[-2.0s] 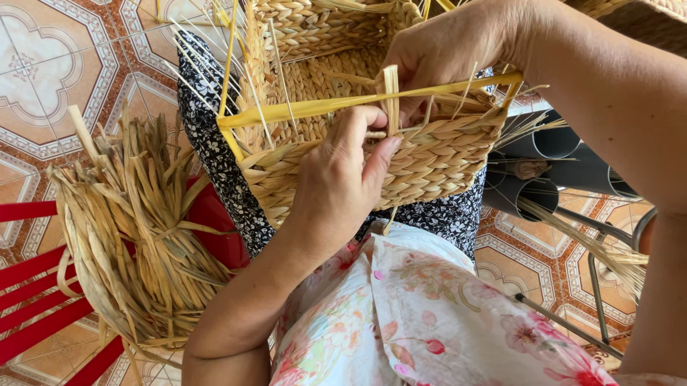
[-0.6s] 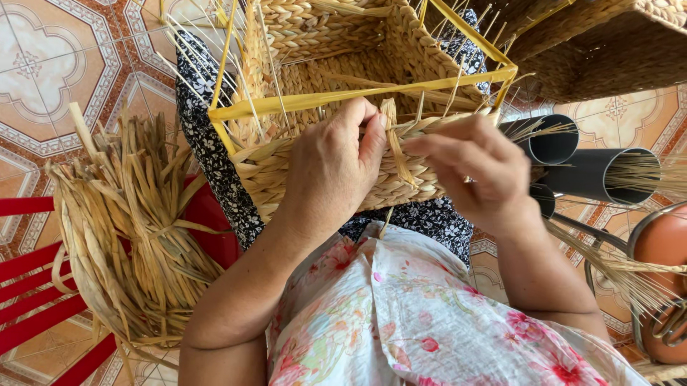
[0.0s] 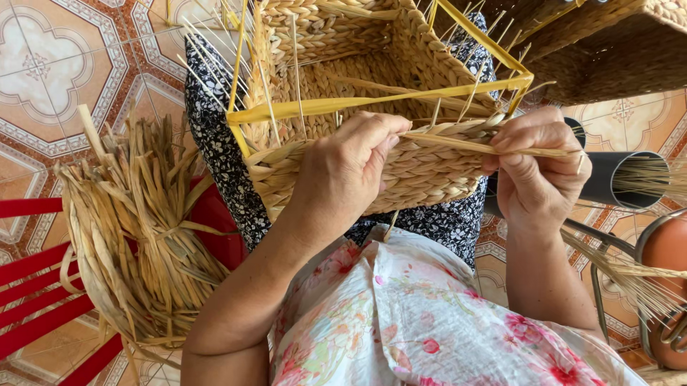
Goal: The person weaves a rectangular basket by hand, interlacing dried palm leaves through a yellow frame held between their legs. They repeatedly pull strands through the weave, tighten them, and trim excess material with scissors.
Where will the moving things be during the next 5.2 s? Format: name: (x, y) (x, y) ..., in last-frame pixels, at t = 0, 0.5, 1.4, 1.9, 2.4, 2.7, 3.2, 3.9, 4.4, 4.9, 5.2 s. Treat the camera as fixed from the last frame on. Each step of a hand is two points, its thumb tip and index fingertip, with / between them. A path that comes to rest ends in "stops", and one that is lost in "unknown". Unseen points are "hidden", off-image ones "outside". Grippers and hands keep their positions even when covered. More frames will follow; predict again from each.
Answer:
woven basket with yellow frame: (370, 107) (361, 109) (365, 102) (355, 105) (356, 104) (359, 104) (354, 102) (354, 103) (357, 105) stops
dried palm leaf strand: (478, 146) (396, 66) (396, 63) (391, 78) (394, 83) (393, 89) (398, 100) (452, 143) (411, 134) (400, 77) (389, 92)
left hand: (393, 134)/(404, 123) (374, 154)/(392, 115) (397, 116)/(389, 127) (406, 124)/(397, 125) (406, 126)/(390, 129) (407, 126)/(390, 116) (392, 114)/(386, 130) (391, 124)/(384, 119) (379, 136)/(395, 117) (404, 132)/(402, 112) (402, 124)/(391, 114)
right hand: (511, 151)/(510, 149) (397, 56)/(406, 46) (389, 60)/(407, 53) (407, 53)/(401, 49) (394, 76)/(391, 82) (390, 96)/(398, 101) (505, 23)/(499, 9) (511, 157)/(507, 160) (453, 134)/(458, 147) (409, 51)/(384, 54) (393, 95)/(395, 98)

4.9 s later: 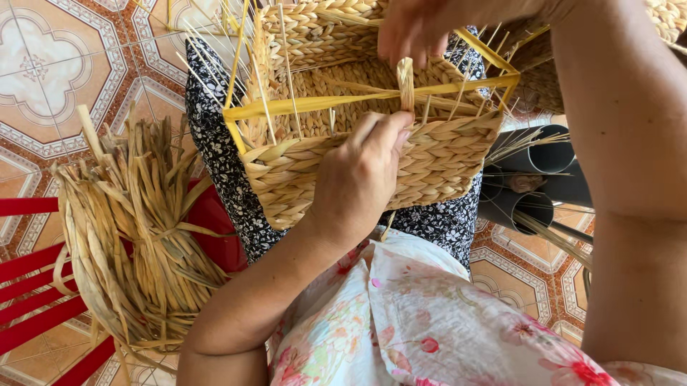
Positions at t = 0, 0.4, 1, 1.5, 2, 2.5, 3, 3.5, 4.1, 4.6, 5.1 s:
dried palm leaf strand: (406, 84) (394, 98) (408, 92) (406, 103) (403, 96) (401, 104) (408, 108) (418, 109) (417, 141) (443, 136) (414, 99)
left hand: (408, 136)/(407, 117) (407, 129)/(397, 119) (406, 129)/(388, 120) (399, 131)/(392, 123) (390, 155)/(411, 128) (390, 157)/(411, 131) (391, 157)/(413, 134) (403, 140)/(407, 113) (404, 130)/(410, 118) (393, 145)/(415, 124) (408, 154)/(415, 116)
right hand: (413, 60)/(389, 62) (398, 101)/(399, 104) (391, 67)/(398, 58) (408, 87)/(400, 76) (404, 88)/(395, 92) (397, 104)/(391, 103) (410, 128)/(405, 125) (467, 32)/(473, 16) (426, 171)/(432, 173) (492, 147)/(498, 146) (488, 109)/(474, 102)

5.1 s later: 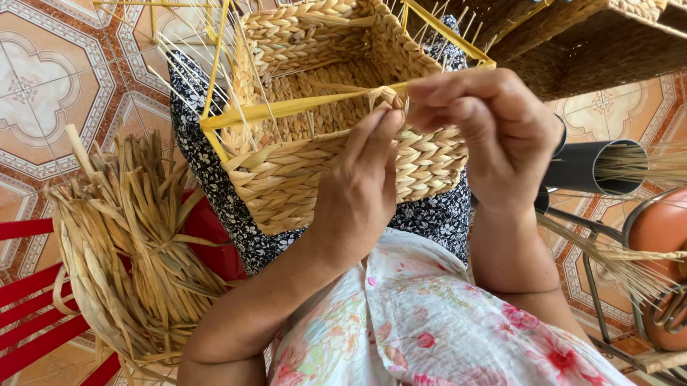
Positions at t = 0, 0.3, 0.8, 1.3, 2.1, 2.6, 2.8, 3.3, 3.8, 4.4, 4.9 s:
dried palm leaf strand: (386, 96) (412, 113) (414, 113) (416, 153) (395, 130) (388, 122) (387, 121) (379, 128) (368, 131) (370, 129) (371, 137)
left hand: (388, 151)/(390, 113) (398, 125)/(407, 113) (380, 126)/(389, 109) (413, 122)/(394, 134) (374, 129)/(365, 128) (371, 130)/(359, 135) (374, 125)/(368, 128) (356, 118)/(370, 109) (347, 53)/(358, 33) (353, 128)/(358, 124) (335, 142)/(338, 139)
right hand: (456, 102)/(442, 95) (443, 115)/(438, 105) (426, 124)/(430, 96) (427, 150)/(423, 151) (402, 145)/(413, 138) (391, 142)/(389, 132) (395, 161)/(381, 134) (389, 151)/(378, 133) (388, 138)/(397, 134) (405, 143)/(426, 128) (403, 132)/(424, 103)

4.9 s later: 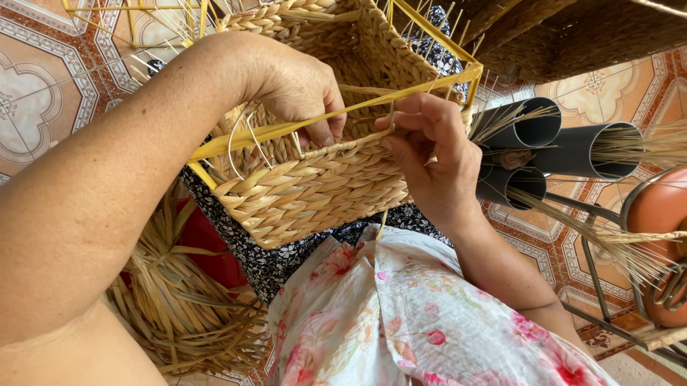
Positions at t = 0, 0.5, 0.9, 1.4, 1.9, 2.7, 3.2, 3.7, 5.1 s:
woven basket with yellow frame: (333, 123) (334, 119) (328, 120) (338, 115) (344, 114) (346, 125) (321, 127) (331, 159) (331, 130)
long dried palm leaf strand: hidden hidden hidden hidden hidden hidden (99, 258) (339, 216) (348, 113)
left hand: (323, 149)/(327, 145) (347, 42)/(349, 39) (372, 139)/(379, 112) (391, 120)/(375, 129) (376, 163)/(386, 140) (126, 269)/(120, 275) (99, 285)/(110, 275) (257, 292)/(249, 283) (309, 140)/(302, 146)
right hand: (392, 135)/(411, 105) (396, 104)/(413, 101) (458, 102)/(449, 99) (480, 119)/(476, 93) (478, 120)/(475, 96) (483, 146)/(471, 167) (426, 152)/(416, 155) (359, 219)/(334, 180) (376, 115)/(388, 113)

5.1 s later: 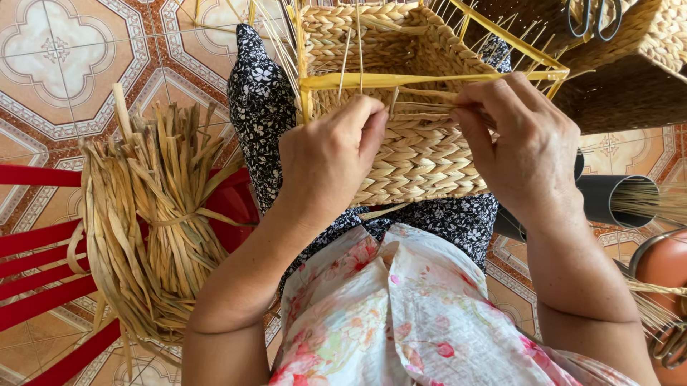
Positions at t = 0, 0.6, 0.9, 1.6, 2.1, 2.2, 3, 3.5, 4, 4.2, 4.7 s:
woven basket with yellow frame: (413, 107) (411, 111) (408, 113) (409, 110) (407, 111) (409, 111) (411, 111) (405, 111) (408, 108) (409, 112) (401, 115)
long dried palm leaf strand: (429, 96) (390, 119) (373, 127) (394, 147) (275, 187) (257, 171) (325, 183) (263, 147) (331, 136) (311, 145) (332, 133)
left hand: (386, 114)/(377, 118) (300, 166)/(293, 170) (258, 175)/(252, 176) (376, 157)/(401, 141) (301, 154)/(307, 171) (297, 144)/(308, 151) (356, 176)/(360, 162) (279, 149)/(259, 131) (307, 158)/(301, 152) (282, 161)/(268, 154) (328, 140)/(297, 125)
right hand: (455, 105)/(465, 105) (404, 116)/(412, 105) (391, 125)/(401, 114) (425, 131)/(421, 131) (367, 144)/(362, 114) (363, 135)/(362, 113) (365, 118)/(364, 113) (368, 115)/(376, 113) (390, 129)/(383, 114) (350, 140)/(349, 118) (354, 132)/(355, 119)

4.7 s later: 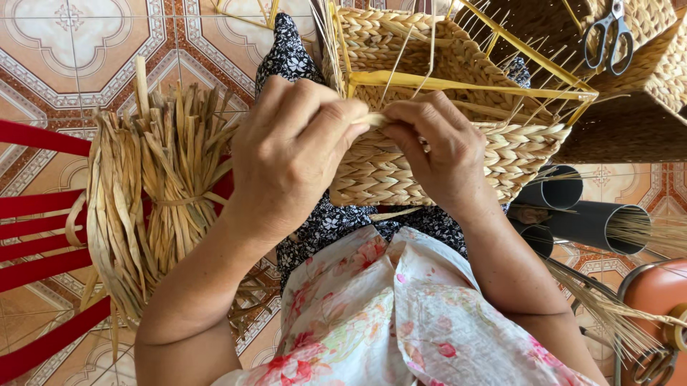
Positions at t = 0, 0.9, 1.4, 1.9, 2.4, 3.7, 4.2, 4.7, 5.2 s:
woven basket with yellow frame: (442, 107) (448, 108) (422, 111) (414, 113) (412, 111) (458, 109) (454, 110) stops
long dried palm leaf strand: (370, 119) (347, 192) (341, 185) (353, 174) (353, 174) (360, 186) (363, 192) (369, 136) (240, 73)
short pale palm leaf piece: hidden hidden hidden hidden (123, 97) (408, 129) (409, 127) (338, 123) hidden
left hand: (371, 122)/(348, 102) (381, 145)/(380, 122) (320, 127)/(321, 123) (137, 159)/(128, 161) (117, 129)/(131, 127) (384, 130)/(375, 120) (393, 129)/(378, 121) (346, 150)/(356, 123) (379, 187)/(352, 154)
right hand: (390, 121)/(395, 107) (397, 107)/(396, 104) (390, 104)/(400, 101) (511, 121)/(499, 124) (457, 140)/(452, 132) (412, 148)/(425, 144) (408, 144)/(412, 140) (423, 100)/(418, 106) (376, 112)/(382, 104)

